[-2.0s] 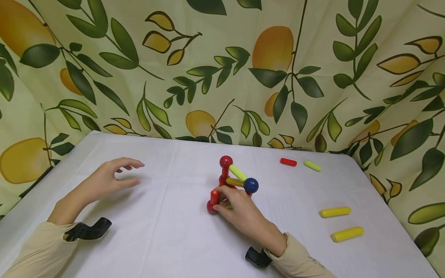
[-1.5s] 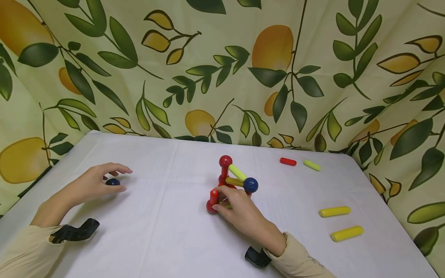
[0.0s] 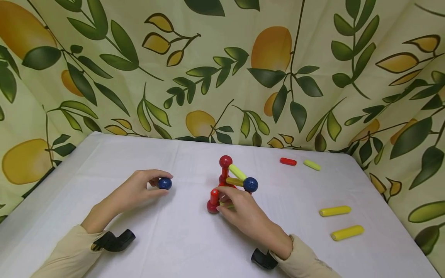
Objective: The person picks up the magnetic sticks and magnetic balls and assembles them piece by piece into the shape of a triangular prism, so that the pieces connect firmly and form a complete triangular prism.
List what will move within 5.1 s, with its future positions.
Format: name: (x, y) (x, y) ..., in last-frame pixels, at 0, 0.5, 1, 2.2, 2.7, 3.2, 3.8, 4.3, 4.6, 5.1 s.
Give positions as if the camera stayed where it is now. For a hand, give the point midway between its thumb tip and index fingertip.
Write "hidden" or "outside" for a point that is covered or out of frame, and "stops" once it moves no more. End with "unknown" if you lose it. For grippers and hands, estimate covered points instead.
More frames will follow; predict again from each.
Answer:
blue magnetic ball: (165, 183) (182, 185) (199, 180) (213, 186) stops
left hand: (170, 187) (188, 189) (205, 184) (219, 190) (216, 201) (216, 209) stops
right hand: (217, 203) (229, 214) (246, 217) (247, 204) (247, 205) (255, 203) (278, 205) (298, 206) (312, 208) (325, 215)

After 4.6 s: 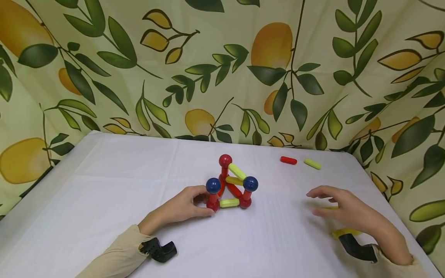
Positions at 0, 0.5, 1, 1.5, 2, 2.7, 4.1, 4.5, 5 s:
long yellow magnetic stick: (332, 208) (332, 208) (328, 207) (303, 203) (280, 206) (277, 214) (237, 209) (231, 204) (227, 202)
right hand: (312, 207) (326, 214) (325, 210) (298, 207) (276, 209) (273, 218) (235, 214) (230, 208) (229, 206)

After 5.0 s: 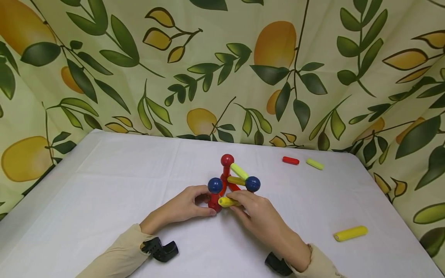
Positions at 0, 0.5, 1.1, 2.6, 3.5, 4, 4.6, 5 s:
right hand: (230, 206) (231, 202) (233, 204) (249, 205) (247, 201) (249, 194) (250, 185) (259, 169)

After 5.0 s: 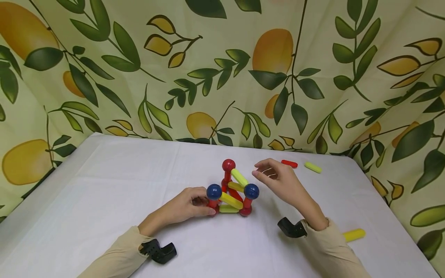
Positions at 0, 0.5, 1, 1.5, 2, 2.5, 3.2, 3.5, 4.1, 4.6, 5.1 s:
short red magnetic stick: (289, 164) (289, 164) (289, 164) (289, 164) (288, 169) (281, 175) (270, 169) (266, 167) (258, 170) (248, 175) (236, 184)
right hand: (257, 172) (271, 168) (281, 168) (284, 168) (285, 171) (282, 178) (270, 172) (266, 169) (256, 173) (246, 178) (234, 187)

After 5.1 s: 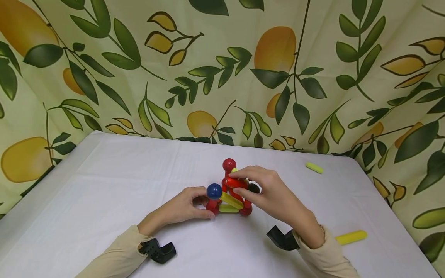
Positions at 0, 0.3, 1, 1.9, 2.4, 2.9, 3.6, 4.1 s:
magnetic stick-and-ball prism frame: (232, 192) (232, 192) (232, 192) (232, 192) (232, 192) (230, 195) (233, 201) (233, 201)
blue magnetic ball: (214, 192) (214, 192) (214, 192) (215, 191) (222, 201) (227, 204) (243, 211) (248, 212)
long yellow magnetic stick: (232, 201) (232, 201) (232, 201) (232, 201) (237, 202) (239, 201) stops
short red magnetic stick: (236, 184) (233, 188) (234, 189) (234, 191) (239, 192) (241, 191) (246, 192) (247, 193)
left hand: (219, 212) (219, 212) (219, 212) (218, 212) (220, 219) (214, 195) (217, 203) (217, 208)
right hand: (234, 187) (231, 193) (232, 195) (246, 197) (253, 191) (250, 185) (250, 183) (269, 187)

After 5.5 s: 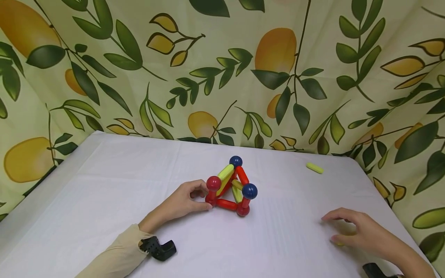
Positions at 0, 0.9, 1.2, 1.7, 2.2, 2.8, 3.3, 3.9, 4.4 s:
long yellow magnetic stick: (341, 242) (332, 224) (318, 215) (288, 212) (277, 214) (265, 214) (246, 214) (230, 199) (227, 186)
right hand: (331, 233) (329, 227) (316, 217) (291, 215) (281, 215) (266, 220) (247, 221) (230, 206) (228, 190)

